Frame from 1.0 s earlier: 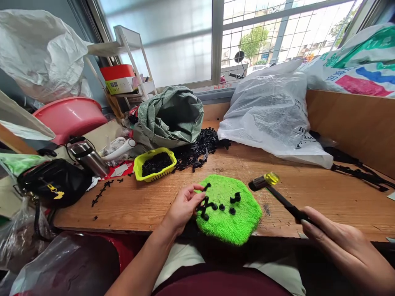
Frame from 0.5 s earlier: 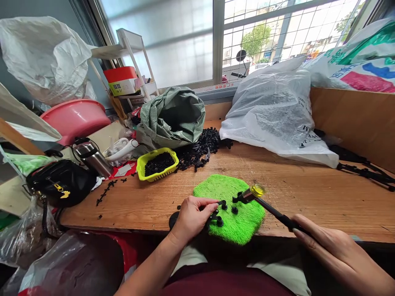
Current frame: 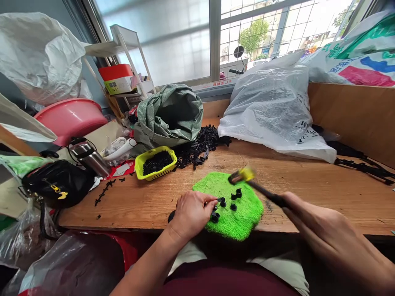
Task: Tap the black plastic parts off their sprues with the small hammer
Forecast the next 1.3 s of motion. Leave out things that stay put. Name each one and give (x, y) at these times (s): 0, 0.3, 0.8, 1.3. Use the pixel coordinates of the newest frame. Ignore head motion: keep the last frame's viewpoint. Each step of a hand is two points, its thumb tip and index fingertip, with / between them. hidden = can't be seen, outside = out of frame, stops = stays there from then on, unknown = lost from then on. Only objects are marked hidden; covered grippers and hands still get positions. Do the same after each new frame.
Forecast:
small hammer with yellow and black head: (267, 193) (264, 192) (275, 209) (249, 211)
black plastic sprue: (216, 209) (217, 208) (198, 190) (205, 189)
left hand: (216, 202)/(220, 200) (216, 203)/(221, 202) (200, 192)/(200, 185) (211, 188)/(204, 184)
right hand: (282, 212)/(269, 209) (276, 213)/(266, 212) (298, 228)/(285, 221) (268, 223)/(258, 221)

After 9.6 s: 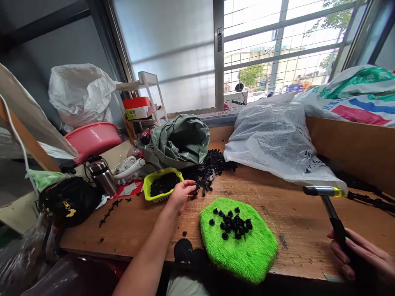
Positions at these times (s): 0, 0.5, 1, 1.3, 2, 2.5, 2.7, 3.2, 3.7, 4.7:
small hammer with yellow and black head: (335, 220) (334, 221) (334, 221) (333, 221) (333, 221) (285, 213) (269, 211) (233, 206) (237, 196) (242, 211)
black plastic sprue: (197, 187) (184, 220) (196, 203) (195, 200) (212, 205) (211, 205) (211, 205) (212, 205) (212, 204) (210, 213)
left hand: (198, 185)/(196, 185) (181, 207)/(185, 209) (196, 209)/(192, 204) (202, 200)/(198, 198) (213, 205)/(214, 200) (214, 204)/(214, 201) (213, 204)/(215, 200) (213, 205)/(216, 200) (214, 205)/(216, 200) (214, 212)/(210, 200)

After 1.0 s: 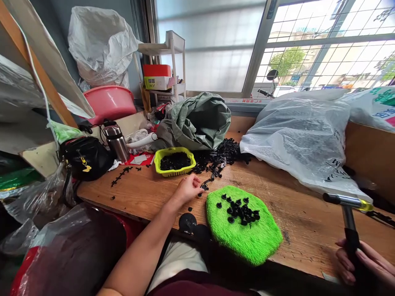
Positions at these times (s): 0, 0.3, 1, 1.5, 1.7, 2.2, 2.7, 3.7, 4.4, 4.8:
small hammer with yellow and black head: (351, 231) (351, 231) (351, 231) (301, 213) (285, 208) (248, 195) (255, 187) (256, 201) (262, 207) (251, 201)
black plastic sprue: (206, 184) (207, 181) (222, 190) (222, 190) (222, 189) (222, 189) (222, 189) (220, 196) stops
left hand: (204, 190)/(201, 184) (215, 182)/(210, 180) (224, 190)/(225, 186) (225, 189)/(225, 186) (225, 189)/(226, 186) (224, 190)/(227, 186) (225, 190)/(227, 186) (225, 196)/(221, 184) stops

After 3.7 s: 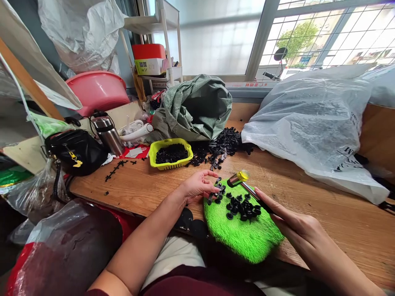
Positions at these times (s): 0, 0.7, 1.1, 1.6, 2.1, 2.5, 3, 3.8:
small hammer with yellow and black head: (257, 197) (263, 205) (251, 198) (239, 205) (281, 211) (279, 213) (275, 204) (283, 195)
left hand: (223, 192)/(218, 178) (222, 193)/(218, 177) (222, 192)/(216, 176) (219, 192)/(212, 180) (225, 190)/(225, 189) stops
right hand: (273, 213)/(255, 192) (276, 226)/(260, 198) (274, 224)/(253, 194) (264, 226)/(240, 201) (300, 235)/(282, 205) (297, 236)/(279, 207) (296, 228)/(275, 201) (296, 217)/(282, 188)

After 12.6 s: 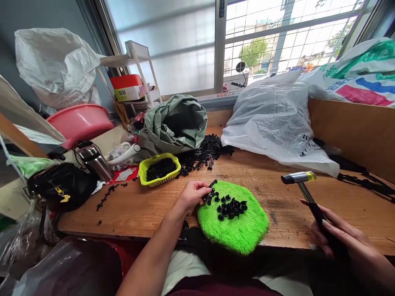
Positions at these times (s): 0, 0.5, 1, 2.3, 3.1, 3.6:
small hammer with yellow and black head: (312, 205) (313, 204) (257, 194) (246, 198) (239, 195) (246, 197)
right hand: (322, 219)/(304, 204) (321, 218)/(304, 205) (269, 209)/(252, 188) (261, 212)/(243, 193) (260, 211)/(237, 190) (261, 210)/(242, 192)

